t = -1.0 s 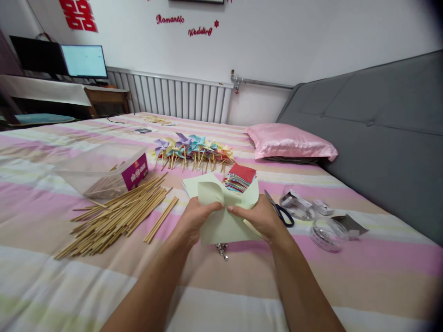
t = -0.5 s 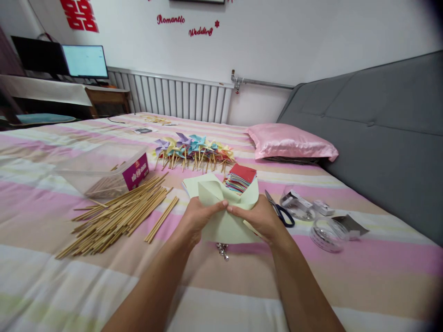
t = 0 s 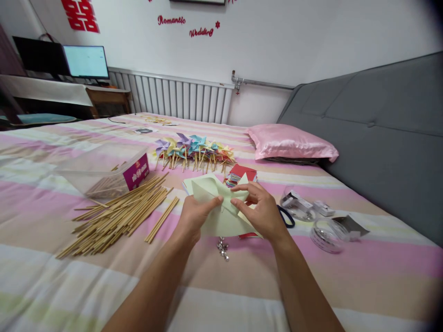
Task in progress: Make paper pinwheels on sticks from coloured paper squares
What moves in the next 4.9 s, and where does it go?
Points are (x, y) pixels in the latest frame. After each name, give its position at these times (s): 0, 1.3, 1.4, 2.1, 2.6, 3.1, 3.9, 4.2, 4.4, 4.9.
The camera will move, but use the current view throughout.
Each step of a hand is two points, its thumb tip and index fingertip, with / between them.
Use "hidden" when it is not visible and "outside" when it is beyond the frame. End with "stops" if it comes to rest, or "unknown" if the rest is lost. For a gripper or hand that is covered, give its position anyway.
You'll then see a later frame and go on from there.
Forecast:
pale green pinwheel paper: (224, 204) (225, 202) (225, 202) (229, 204) (226, 203) (206, 192) (209, 190) (211, 190) (212, 189) (216, 189)
left hand: (226, 196)/(220, 194) (228, 195)/(221, 191) (229, 196)/(222, 192) (232, 202)/(230, 194) (230, 200)/(225, 193) (208, 188)/(203, 183) (214, 187)/(207, 186) (214, 187)/(206, 181) (217, 188)/(208, 181) (220, 190)/(212, 182)
right hand: (234, 199)/(232, 188) (229, 198)/(231, 187) (229, 199)/(228, 193) (234, 201)/(233, 199) (230, 199)/(230, 194) (229, 208)/(225, 202) (218, 206)/(216, 208) (220, 199)/(220, 204) (222, 198)/(222, 204) (224, 195)/(225, 205)

